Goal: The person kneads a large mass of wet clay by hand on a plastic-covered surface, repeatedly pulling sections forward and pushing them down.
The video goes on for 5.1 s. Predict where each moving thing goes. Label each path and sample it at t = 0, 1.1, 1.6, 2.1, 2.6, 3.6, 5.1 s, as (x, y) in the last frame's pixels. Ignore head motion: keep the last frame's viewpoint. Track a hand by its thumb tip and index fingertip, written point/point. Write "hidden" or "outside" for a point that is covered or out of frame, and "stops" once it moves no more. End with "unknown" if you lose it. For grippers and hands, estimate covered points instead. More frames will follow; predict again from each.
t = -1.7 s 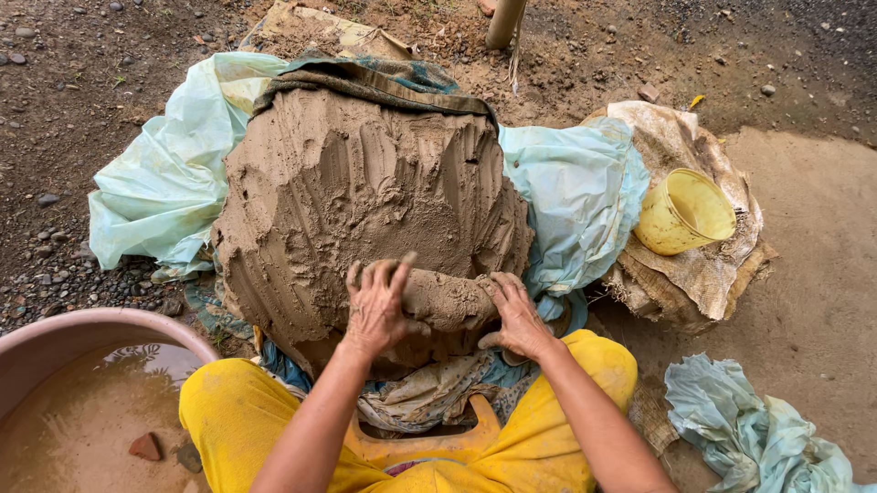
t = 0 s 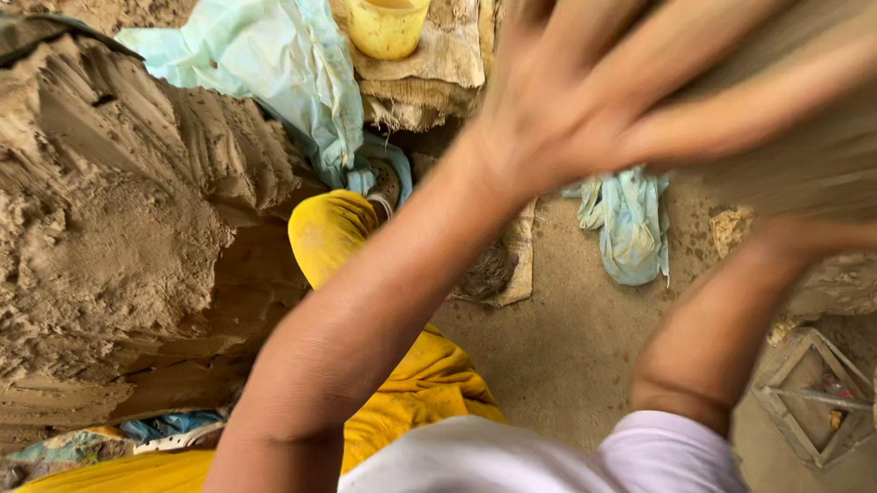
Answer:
lump of wet brown clay: hidden hidden hidden outside (42, 167) (196, 306) (133, 251)
left hand: (563, 134)/(636, 82) (115, 331)/(24, 317) (110, 318)/(22, 307) outside outside (61, 328)/(115, 299) outside
right hand: (592, 232)/(613, 205) (99, 204)/(35, 165) (120, 261)/(102, 238) outside (5, 165)/(1, 155) (143, 309)/(134, 290) outside

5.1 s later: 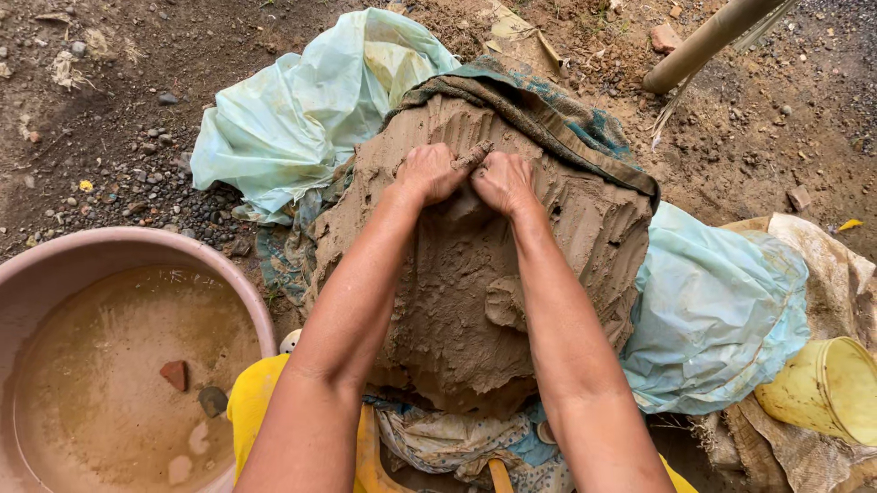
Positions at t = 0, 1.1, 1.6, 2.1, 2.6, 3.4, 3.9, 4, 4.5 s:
lump of wet brown clay: (504, 301) (540, 324) (521, 297) (498, 337) (504, 292) (501, 263) (497, 274) (496, 268) (506, 266)
left hand: (465, 171)/(447, 159) (535, 410)/(538, 340) (509, 332)/(512, 289) (474, 371)/(484, 321) (476, 357)/(495, 270) (469, 243)/(477, 238) (459, 263)/(476, 233) (452, 250)/(471, 236) (493, 281)/(481, 223)
right hand: (481, 173)/(487, 175) (532, 400)/(579, 354) (571, 335)/(588, 316) (485, 385)/(523, 342) (500, 349)/(561, 286) (536, 269)/(534, 258) (520, 300)/(542, 250) (494, 329)/(548, 263) (550, 274)/(554, 255)

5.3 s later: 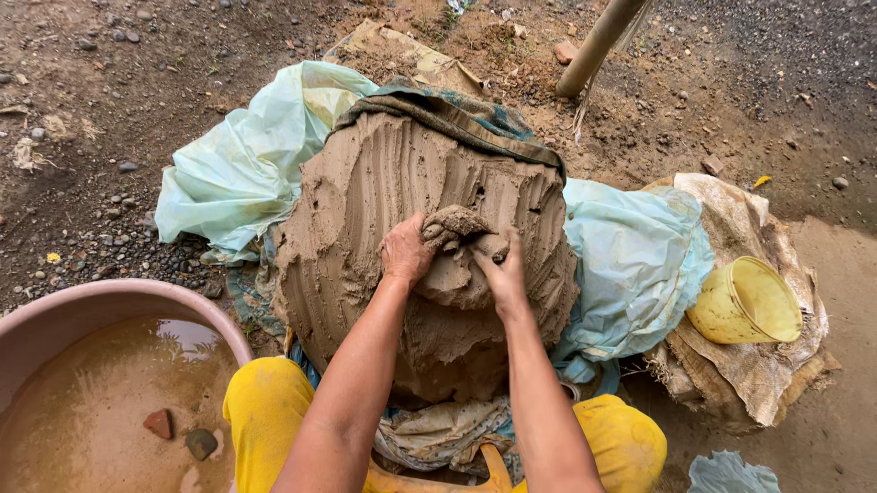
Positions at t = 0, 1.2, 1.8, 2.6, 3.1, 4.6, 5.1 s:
right hand: (492, 255)/(522, 231) (443, 443)/(443, 438) (466, 302)/(528, 248) (452, 301)/(516, 265) (500, 261)/(521, 239) (463, 310)/(470, 303) (513, 424)/(499, 413)

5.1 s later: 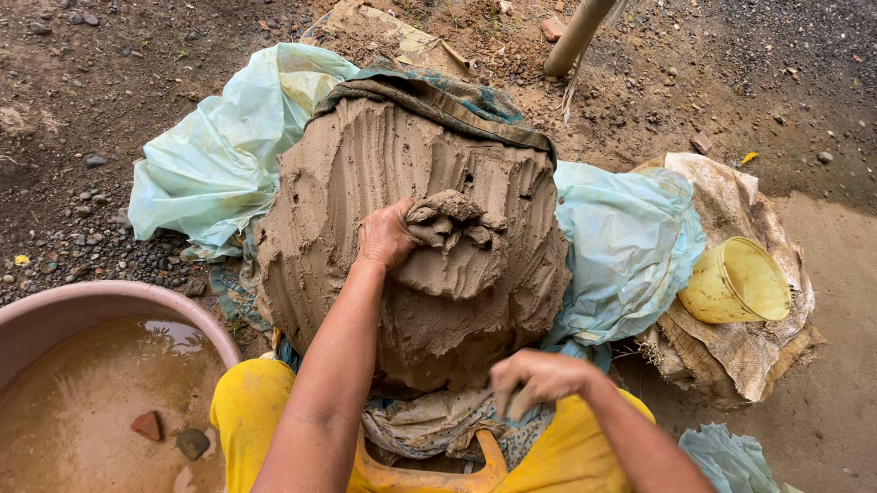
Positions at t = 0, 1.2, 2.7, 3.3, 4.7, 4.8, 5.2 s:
lump of wet brown clay: (451, 238) (445, 272) (448, 289) (459, 234) (461, 226) (458, 249) (445, 296)
left hand: (435, 219)/(414, 223) (429, 272)/(420, 205) (425, 305)/(446, 260) (420, 232)/(432, 227) (436, 240)/(436, 217) (462, 267)/(441, 213) (428, 321)/(456, 281)
right hand: (511, 415)/(495, 404) (463, 308)/(482, 266) (467, 315)/(475, 278) (488, 247)/(489, 216) (492, 247)/(487, 220) (473, 274)/(483, 239) (458, 326)/(463, 293)

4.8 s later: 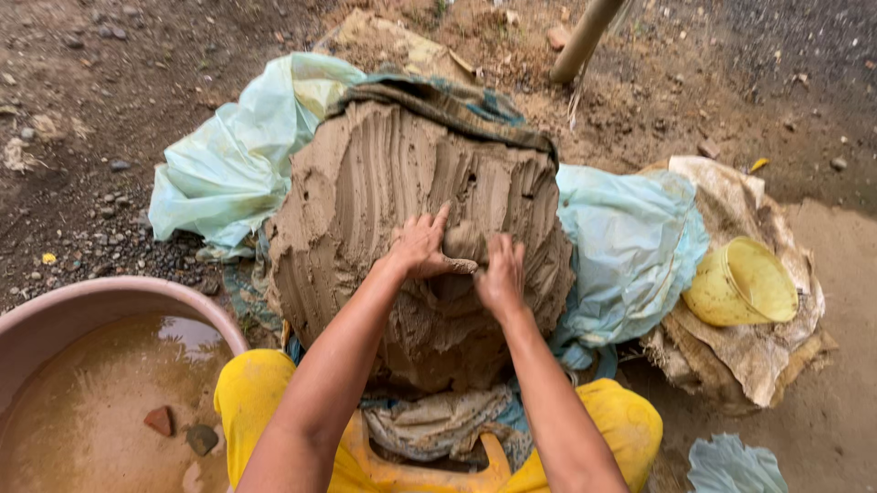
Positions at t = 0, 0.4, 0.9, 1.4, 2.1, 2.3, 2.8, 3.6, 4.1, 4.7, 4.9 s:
lump of wet brown clay: (462, 249) (450, 294) (469, 241) (458, 288) (459, 253) (462, 257) (472, 266) (476, 262) (476, 266) (473, 281) (465, 301)
left hand: (466, 267)/(445, 215) (433, 319)/(460, 279) (443, 228)/(452, 223) (448, 282)/(445, 233) (440, 242)/(452, 230) (439, 228)/(450, 223) (427, 235)/(447, 228) (426, 230)/(446, 228) (431, 228)/(446, 226) (445, 260)/(444, 259) (443, 308)/(435, 290)
right hand: (478, 274)/(487, 239) (463, 324)/(467, 290) (491, 253)/(489, 227) (467, 307)/(482, 278) (480, 255)/(474, 237) (473, 270)/(486, 233) (486, 275)/(513, 249) (504, 274)/(506, 259) (472, 311)/(508, 272) (486, 309)/(505, 290) (497, 317)/(517, 299)

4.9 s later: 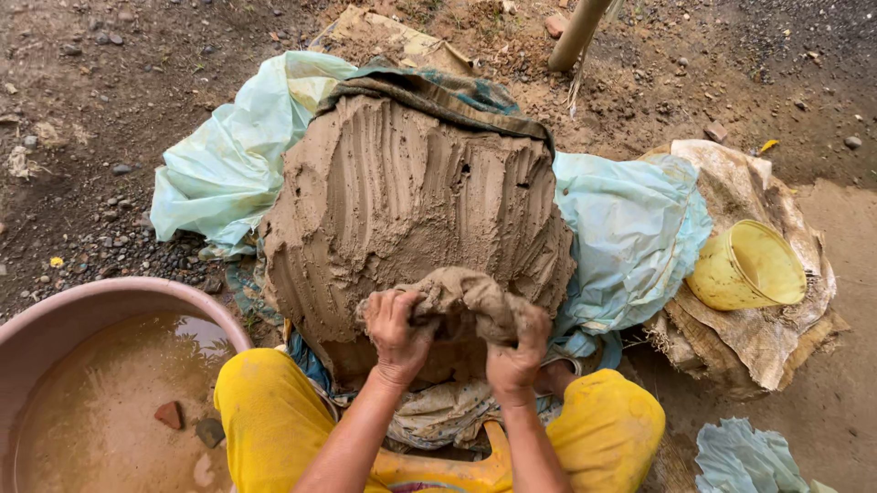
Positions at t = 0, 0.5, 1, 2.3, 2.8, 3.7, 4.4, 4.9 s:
lump of wet brown clay: (456, 300) (438, 234) (454, 244) (452, 223) (451, 221) (452, 221) (442, 288) (450, 241)
left hand: (435, 308)/(425, 290) (378, 270)/(411, 255) (456, 231)/(392, 185) (409, 218)/(414, 214) (419, 218)/(412, 208) (418, 222)/(413, 211) (435, 324)/(419, 260) (412, 226)/(427, 210)
right hand: (489, 314)/(508, 296) (450, 278)/(430, 230) (472, 239)/(485, 205) (463, 281)/(473, 266) (435, 283)/(445, 278) (506, 227)/(523, 182) (446, 331)/(482, 268) (478, 266)/(489, 223)

